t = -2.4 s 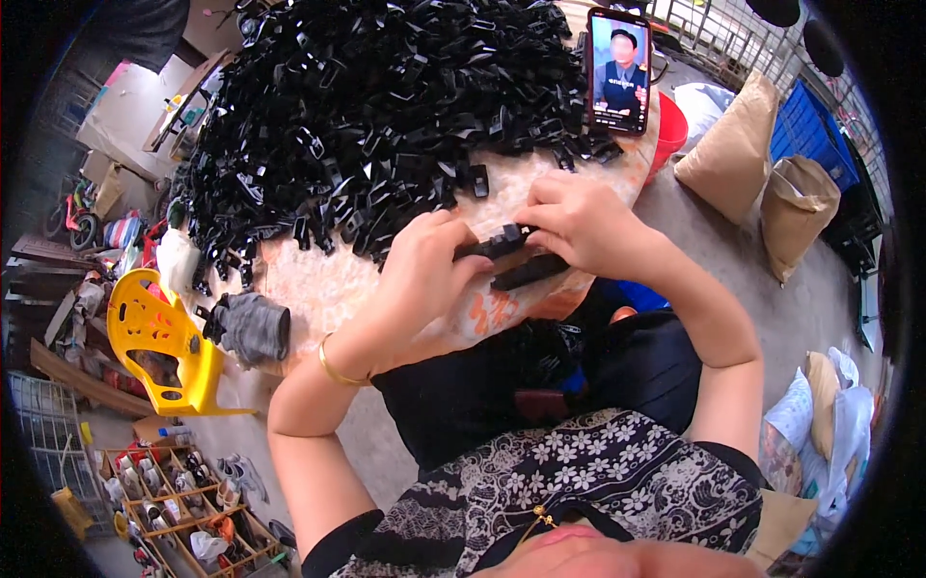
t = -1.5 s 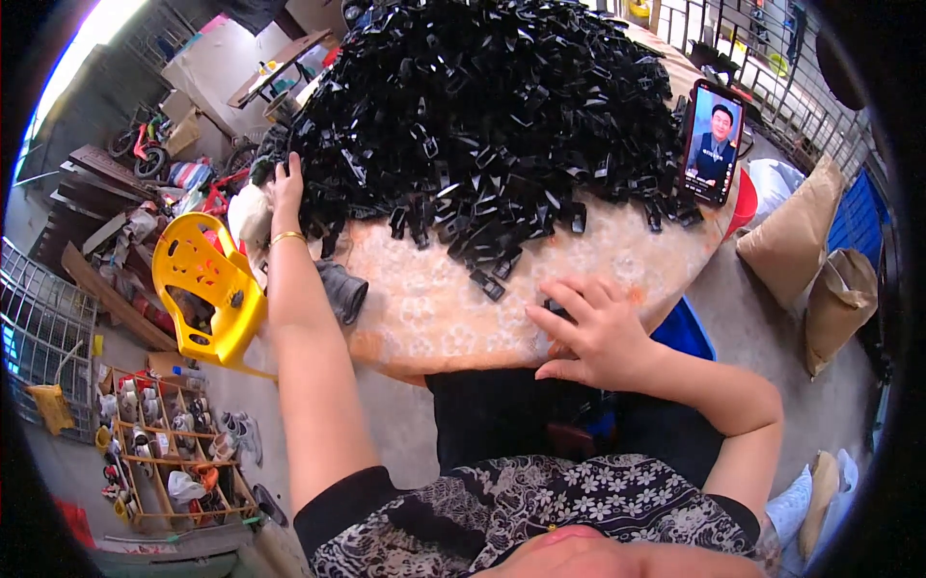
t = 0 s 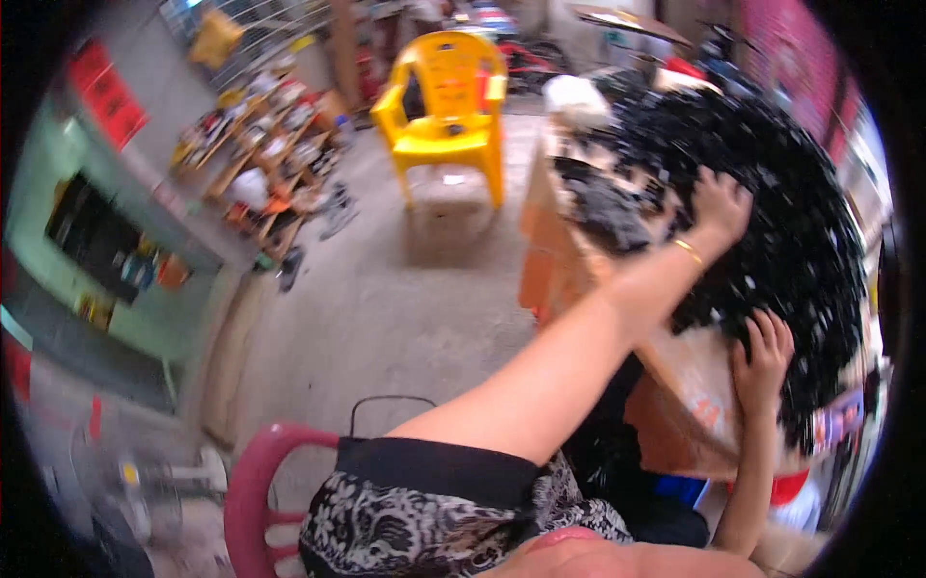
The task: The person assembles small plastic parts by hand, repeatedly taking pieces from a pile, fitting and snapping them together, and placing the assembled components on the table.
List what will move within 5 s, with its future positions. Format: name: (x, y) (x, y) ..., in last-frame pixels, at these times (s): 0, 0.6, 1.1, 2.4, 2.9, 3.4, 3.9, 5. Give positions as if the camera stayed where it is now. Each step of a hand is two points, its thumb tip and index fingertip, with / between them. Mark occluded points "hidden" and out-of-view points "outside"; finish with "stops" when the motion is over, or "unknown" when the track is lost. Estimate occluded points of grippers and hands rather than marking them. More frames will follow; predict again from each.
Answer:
long black plastic part: hidden hidden hidden (751, 357) (715, 398) (714, 399) (727, 380) hidden
long black plastic part: hidden hidden hidden hidden hidden hidden (761, 356) (738, 410)
small black plastic clip: hidden hidden hidden (702, 426) (729, 421) hidden hidden hidden
left hand: (738, 184)/(723, 177) (749, 310)/(746, 249) (729, 358)/(751, 287) (745, 372)/(755, 341) (703, 394)/(715, 381) (705, 397)/(714, 387) (727, 343)/(740, 326) (706, 417)/(723, 413)
right hand: (742, 341)/(752, 316) (755, 344)/(768, 325) (755, 355)/(763, 350) (703, 439)/(718, 419) (723, 432)/(739, 415) (712, 424)/(727, 412) (714, 399)/(739, 378) (739, 446)/(754, 423)

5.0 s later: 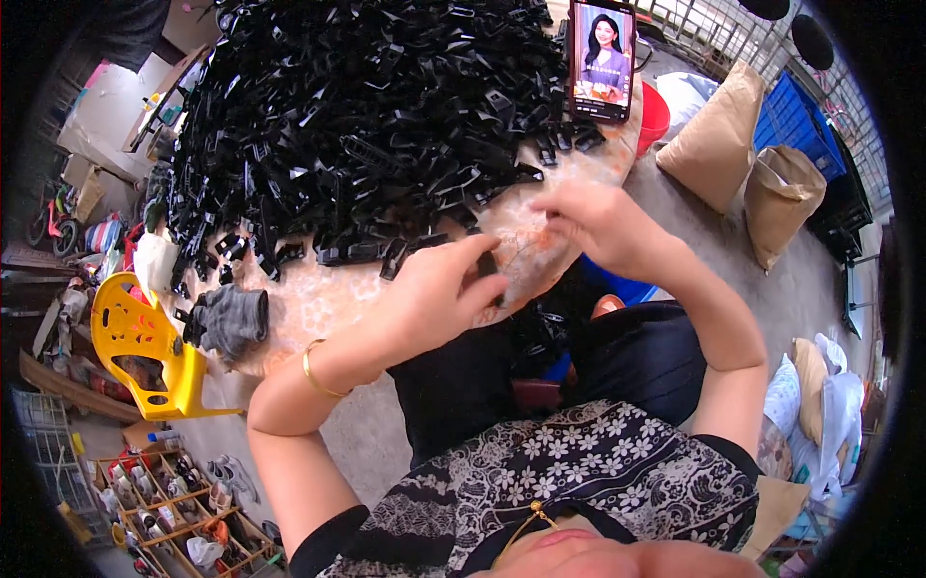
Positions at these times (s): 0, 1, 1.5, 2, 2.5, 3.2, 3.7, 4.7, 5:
long black plastic part: (482, 269) (490, 262) (508, 282) (508, 282) (508, 282) hidden hidden hidden hidden
long black plastic part: hidden hidden hidden (434, 202) (504, 248) (483, 254) (488, 259) stops
small black plastic clip: hidden hidden hidden hidden hidden hidden hidden (516, 207) (496, 244)
left hand: (488, 284)/(497, 250) (485, 275)/(473, 257) (373, 172)/(388, 143) (443, 207)/(432, 184) (502, 265)/(492, 236) (473, 279)/(459, 259) (484, 276)/(471, 257) (486, 285)/(478, 244) (472, 280)/(466, 260)
right hand: (554, 233)/(533, 206) (528, 263)/(512, 243) (514, 202)/(513, 179) (507, 202)/(505, 189) (523, 225)/(512, 207) (538, 249)/(523, 227) (522, 263)/(504, 244) (531, 206)/(534, 200) (533, 234)/(525, 220)

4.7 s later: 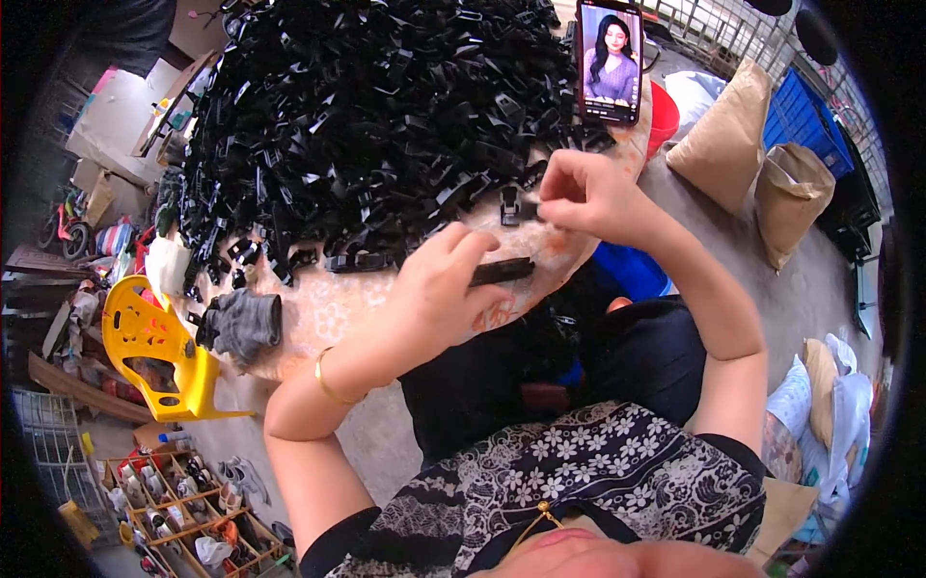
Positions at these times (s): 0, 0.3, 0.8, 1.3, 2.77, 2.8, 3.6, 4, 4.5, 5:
long black plastic part: (499, 272) (501, 266) (501, 260) (500, 258) (514, 283) (514, 283) (514, 283) (514, 283) hidden hidden
long black plastic part: hidden hidden hidden hidden (268, 205) (281, 208) (489, 248) (491, 257) (505, 279) (505, 279)
small black plastic clip: (527, 211) (507, 248) (525, 226) (524, 245) hidden hidden hidden hidden hidden hidden
left hand: (497, 289)/(489, 248) (483, 283)/(476, 264) (488, 278)/(476, 260) (488, 275)/(480, 255) (290, 231)/(270, 201) (299, 227)/(281, 194) (471, 267)/(463, 247) (484, 274)/(479, 254) (283, 154)/(268, 152) (366, 192)/(379, 185)
right hand: (541, 210)/(544, 204) (543, 237)/(535, 223) (533, 224)/(515, 220) (533, 259)/(515, 235) (541, 227)/(518, 201) (543, 222)/(521, 198) (532, 237)/(517, 213) (528, 260)/(509, 239) (526, 197)/(525, 165) (542, 210)/(524, 190)

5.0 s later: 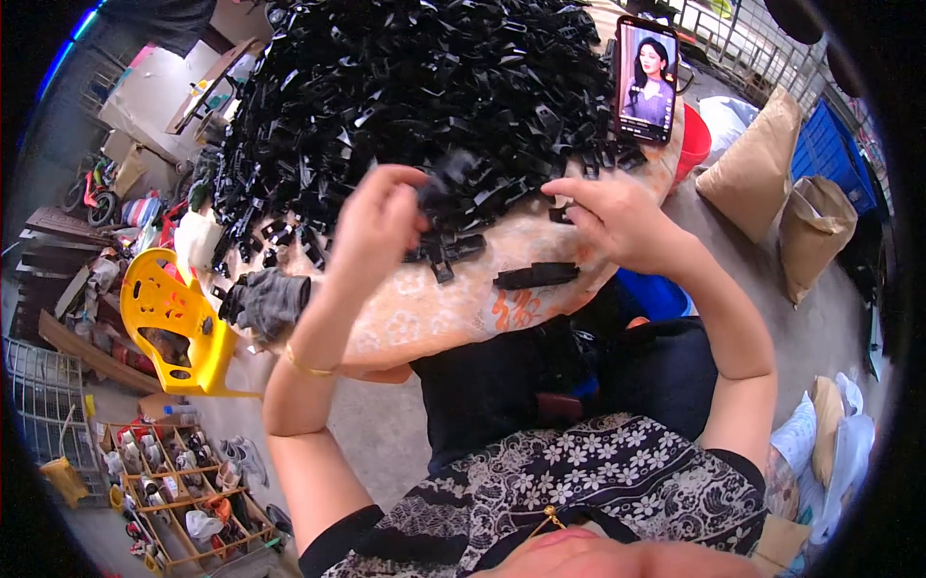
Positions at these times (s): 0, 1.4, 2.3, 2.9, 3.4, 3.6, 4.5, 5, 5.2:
long black plastic part: (438, 199) (542, 257) (548, 265) (548, 265) (548, 265) (548, 265) hidden hidden hidden
long black plastic part: hidden hidden hidden (440, 175) (531, 234) (533, 238) (550, 280) stops
long black plastic part: hidden hidden hidden hidden hidden hidden hidden (482, 209) (533, 246)
small black plastic clip: hidden hidden hidden hidden hidden hidden (546, 211) (564, 234) (574, 221)
left hand: (407, 187)/(419, 181) (525, 266)/(521, 249) (325, 172)/(332, 147) (442, 187)/(426, 144) (511, 245)/(512, 228) (517, 248)/(518, 233) (319, 196)/(302, 187) (498, 229)/(476, 186) (528, 259)/(514, 236)
right hand: (574, 221)/(558, 200) (571, 264)/(556, 242) (570, 235)/(556, 207) (575, 222)/(565, 196) (581, 235)/(567, 209) (566, 244)/(554, 222) (554, 220)/(548, 200) (578, 243)/(565, 218) (588, 237)/(582, 214)

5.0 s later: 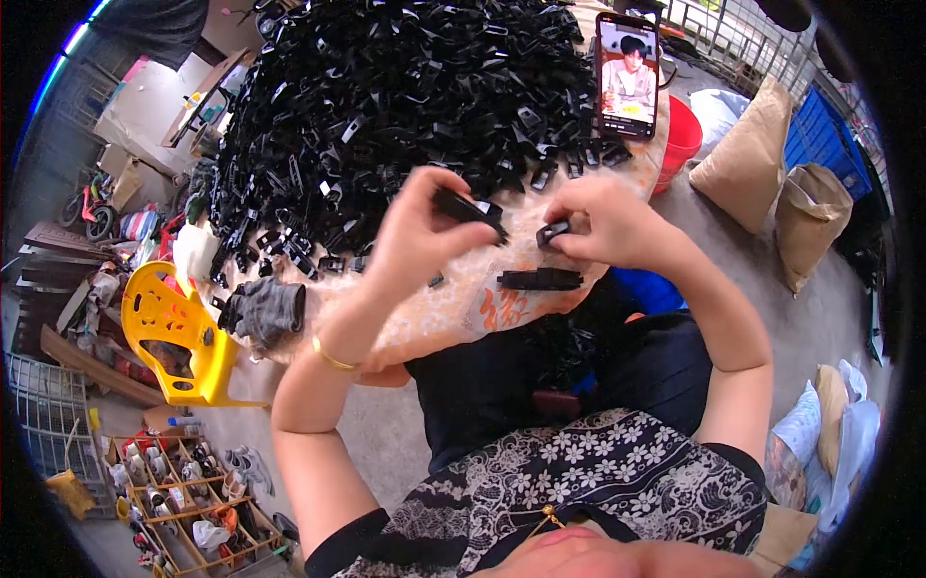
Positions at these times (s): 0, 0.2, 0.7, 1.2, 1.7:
long black plastic part: (540, 279) (540, 279) (548, 300) hidden hidden
long black plastic part: (469, 211) (522, 246) (523, 254) (534, 280) (534, 280)
left hand: (486, 230)/(463, 189) (517, 259)/(503, 237) (512, 268)/(508, 248) (310, 161)/(293, 171) (311, 151)/(310, 135)
right hand: (567, 241)/(553, 217) (576, 234)/(570, 212) (553, 260)/(544, 241) (498, 236)/(487, 202) (540, 203)/(519, 186)

